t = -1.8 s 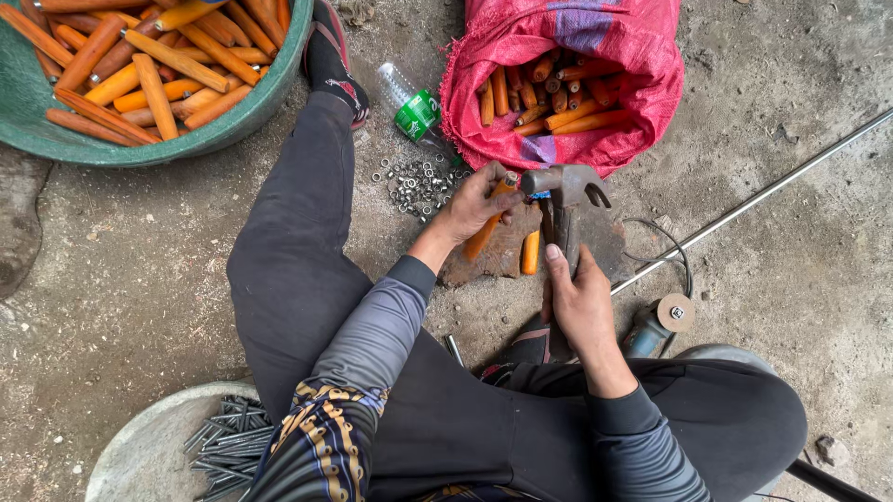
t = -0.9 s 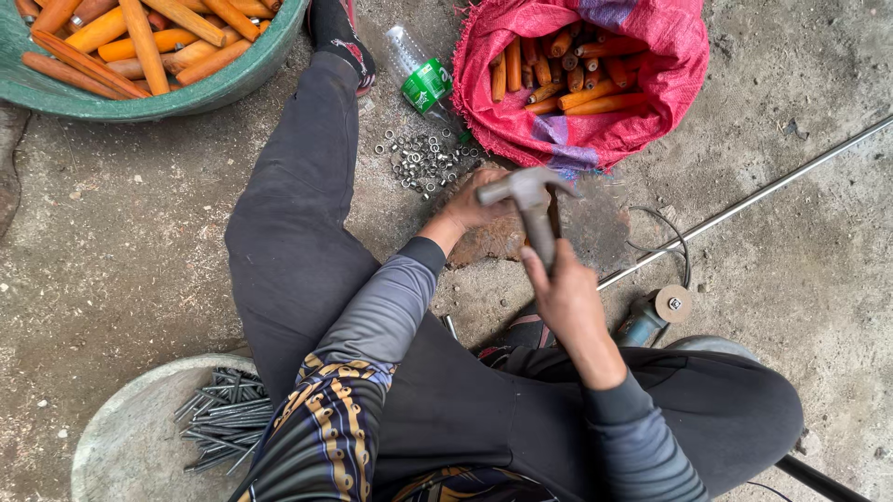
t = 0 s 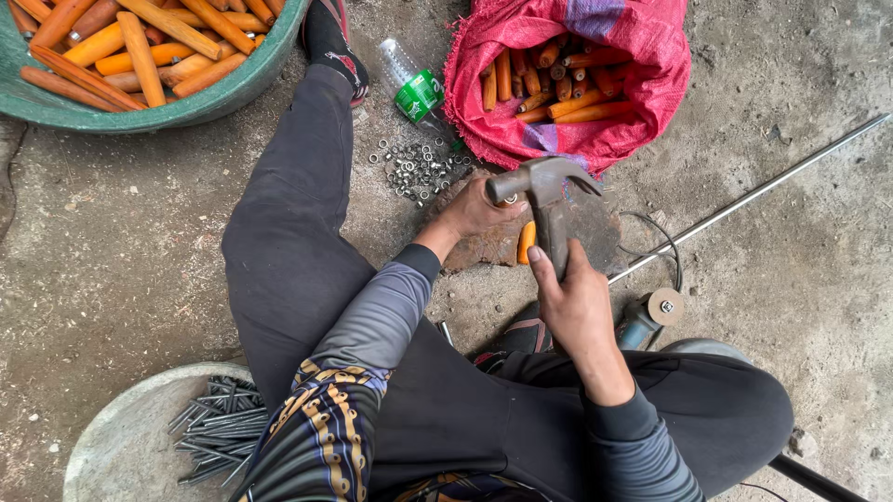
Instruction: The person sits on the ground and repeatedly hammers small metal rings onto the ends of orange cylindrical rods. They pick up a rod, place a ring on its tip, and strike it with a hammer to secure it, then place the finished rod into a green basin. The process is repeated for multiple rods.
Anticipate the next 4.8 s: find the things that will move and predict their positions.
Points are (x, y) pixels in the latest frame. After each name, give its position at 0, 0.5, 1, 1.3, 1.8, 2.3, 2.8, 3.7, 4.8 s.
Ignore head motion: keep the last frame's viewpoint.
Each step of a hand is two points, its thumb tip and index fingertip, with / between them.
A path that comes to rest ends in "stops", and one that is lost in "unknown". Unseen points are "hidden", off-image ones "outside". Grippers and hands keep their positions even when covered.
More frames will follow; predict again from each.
claw hammer: (550, 223) (556, 219) (563, 226) (551, 225) (551, 231) (577, 216) (547, 222) (520, 230) (530, 239)
orange wooden rod: (502, 199) (484, 210) (483, 202) (481, 199) (472, 203) (470, 166) (481, 200) hidden (478, 194)
left hand: (520, 210)/(513, 203) (520, 201)/(518, 177) (522, 164)/(519, 131) (522, 161)/(516, 134) (488, 118)/(520, 131) (513, 176)/(497, 169) (509, 207)/(508, 195) (503, 208)/(509, 180) (512, 162)/(501, 152)
right hand: (534, 257)/(554, 263) (538, 247)/(547, 258) (548, 232)/(533, 255) (534, 232)/(523, 257) (533, 235)/(524, 260) (556, 233)/(546, 252) (528, 249)/(543, 265) (505, 246)/(526, 254) (514, 242)/(509, 262)

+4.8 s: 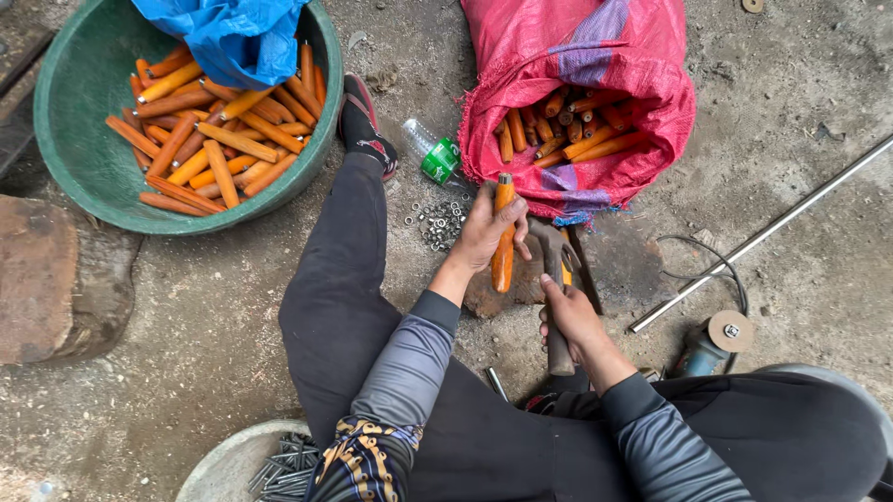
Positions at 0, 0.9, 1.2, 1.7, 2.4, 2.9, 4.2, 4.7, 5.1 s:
claw hammer: (554, 272) (532, 279) (539, 264) (559, 241) (566, 262) stops
orange wooden rod: (502, 234) (300, 144) (310, 160) stops
orange wooden rod: (516, 130) (516, 130) (516, 130) (526, 142) (574, 201) (561, 236) (549, 244) stops
left hand: (521, 203)/(513, 194) (254, 155)/(272, 136) (405, 146)/(407, 147) (526, 151)/(518, 150) (549, 250)/(544, 257) (433, 227)/(429, 214) (492, 222)/(493, 212) stops
right hand: (544, 275)/(543, 296) (528, 306)/(551, 294) (525, 297)/(550, 288) (537, 293)/(555, 294) (578, 253)/(570, 251) (551, 259)/(552, 257) (535, 278)/(545, 251) (538, 278)/(549, 246) (544, 279)/(553, 245)

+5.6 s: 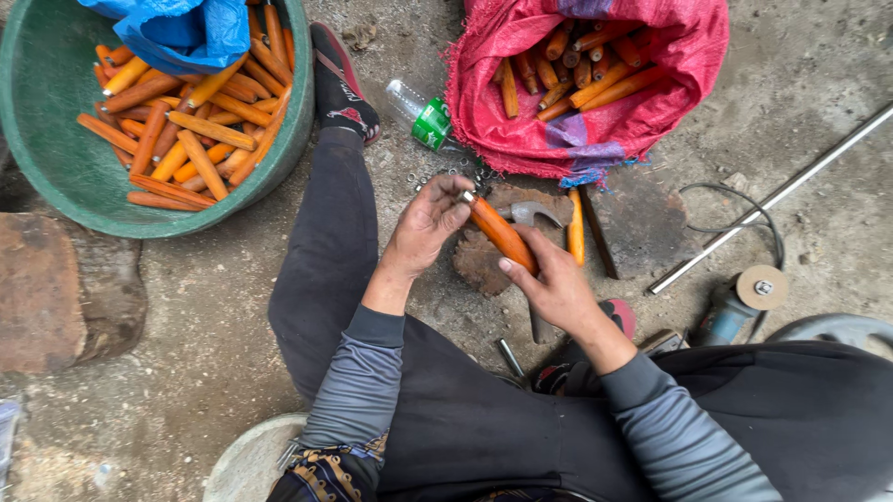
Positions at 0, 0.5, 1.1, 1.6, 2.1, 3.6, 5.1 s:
claw hammer: (529, 251) (529, 242) (565, 227) (546, 241) (539, 252) (561, 246) (554, 240)
orange wooden rod: (501, 233) (459, 184) (523, 204) (526, 201) (536, 207) (533, 198) (517, 203)
small metal ring: (467, 198) (456, 174) (533, 197) (536, 195) (544, 201) (545, 190) (530, 162)
left hand: (466, 210)/(468, 184) (479, 182)/(467, 189) (532, 211)/(524, 209) (538, 216)/(537, 195) (542, 217)/(539, 195) (540, 213)/(534, 206) (535, 208)/(522, 180)
right hand: (502, 264)/(512, 229) (522, 265)/(552, 247) (558, 258)/(573, 262) (542, 275)/(571, 281) (535, 282)/(569, 281) (551, 282)/(574, 294) (548, 265)/(566, 271)

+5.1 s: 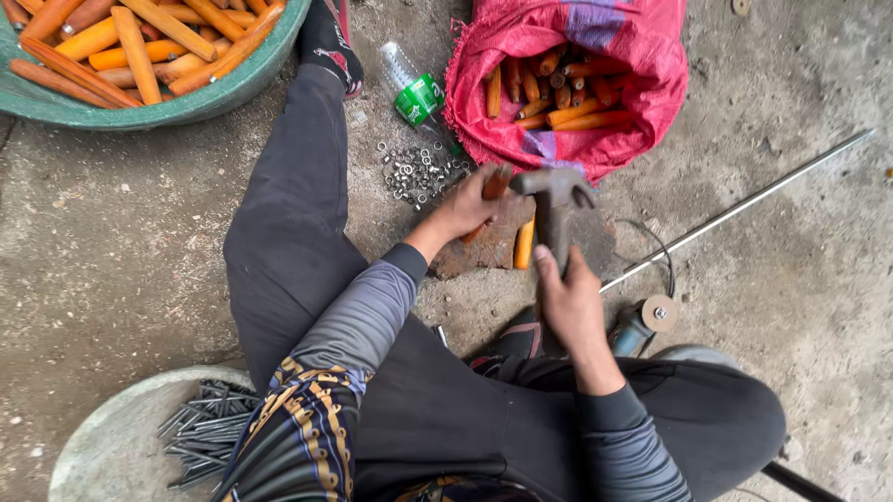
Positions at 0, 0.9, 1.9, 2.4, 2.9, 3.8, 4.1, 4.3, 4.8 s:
claw hammer: (551, 230) (551, 232) (524, 243) (556, 228) (505, 234) stops
orange wooden rod: (486, 204) (497, 203) (490, 205) (485, 207) (453, 166) (263, 17) stops
orange wooden rod: (493, 91) (493, 91) (493, 91) (493, 91) (493, 91) (493, 91) (493, 91) (515, 97) (596, 118)
small metal ring: (504, 170) hidden hidden (498, 154) (417, 103) (237, 60) stops
left hand: (519, 206)/(508, 180) (524, 217)/(526, 196) (508, 224)/(513, 202) (510, 185)/(506, 178) (415, 111)/(440, 119) (397, 177)/(386, 168) (401, 171)/(392, 159) (397, 170)/(388, 168) (411, 165)/(399, 151)
right hand: (541, 251)/(547, 262) (535, 253)/(551, 265) (507, 258)/(530, 261) (549, 238)/(542, 261) (492, 244)/(518, 243) (524, 192)/(530, 197) (506, 109)/(514, 106) (487, 91)/(503, 80) (610, 152)/(586, 145)

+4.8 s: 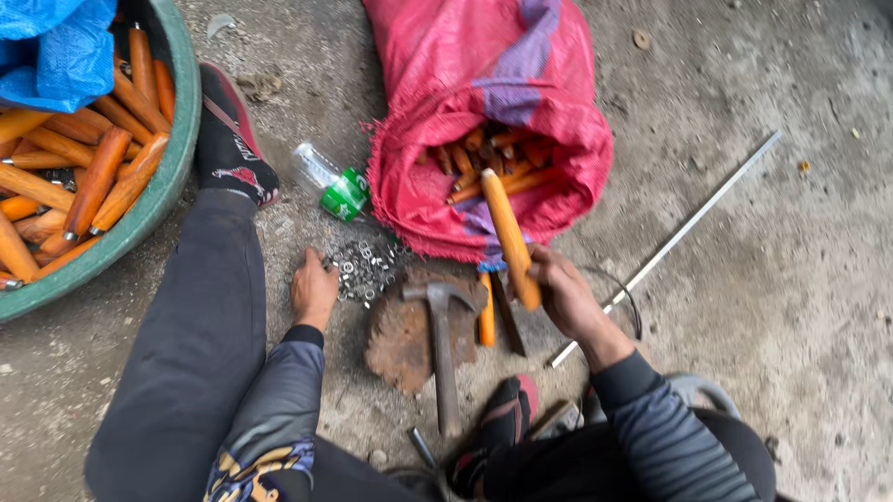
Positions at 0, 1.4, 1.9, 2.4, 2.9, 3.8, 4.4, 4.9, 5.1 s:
claw hammer: (441, 342) (441, 342) (441, 342) (459, 318) (529, 357) (502, 365) (506, 360) (529, 346) (497, 364)
orange wooden rod: (509, 237) (493, 371) (465, 363) (399, 297) (455, 316) (459, 319) (461, 321) (458, 305) (457, 305)
small metal ring: hidden (467, 330) (447, 324) (395, 283) (462, 302) (466, 306) (468, 308) hidden hidden
left hand: (336, 270)/(320, 257) (453, 335)/(460, 324) (469, 358)/(469, 329) (427, 286)/(415, 299) (476, 311)/(468, 294) (482, 317)/(477, 295) (482, 314)/(479, 297) (480, 306)/(475, 287) (477, 313)/(476, 290)
right hand: (532, 268)/(507, 255) (481, 392)/(479, 371) (460, 389)/(462, 334) (454, 347)/(464, 351) (522, 397)/(525, 402) (490, 394)/(522, 387) (507, 400)/(534, 389) (523, 396)/(552, 394) (490, 393)/(520, 377)

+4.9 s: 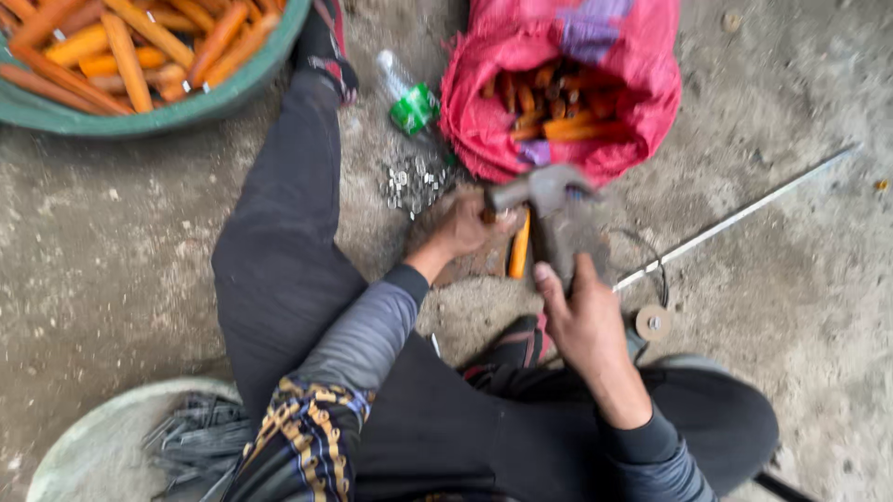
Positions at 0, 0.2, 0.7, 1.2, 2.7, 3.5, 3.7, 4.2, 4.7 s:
claw hammer: (554, 237) (521, 253) (519, 245) (534, 242) (549, 237) (554, 234) (523, 244) (558, 234) (538, 241)
orange wooden rod: (490, 215) (489, 215) (488, 214) (486, 214) (489, 208) (490, 207) (486, 214) (475, 234) (491, 207)
small metal ring: hidden hidden hidden hidden hidden (498, 204) (495, 197) (487, 178) (495, 199)
left hand: (509, 223)/(506, 208) (505, 229)/(507, 210) (500, 228)/(501, 214) (510, 216)/(511, 197) (511, 225)/(512, 206) (509, 223)/(508, 212) (510, 226)/(510, 209) (512, 202)/(503, 185) (524, 219)/(503, 213)
right hand: (541, 279)/(566, 288) (511, 276)/(539, 272) (507, 269)/(533, 274) (522, 263)/(537, 262) (531, 274)/(550, 281) (536, 276)/(553, 284) (509, 268)/(539, 264) (551, 249)/(544, 272) (526, 253)/(527, 276)

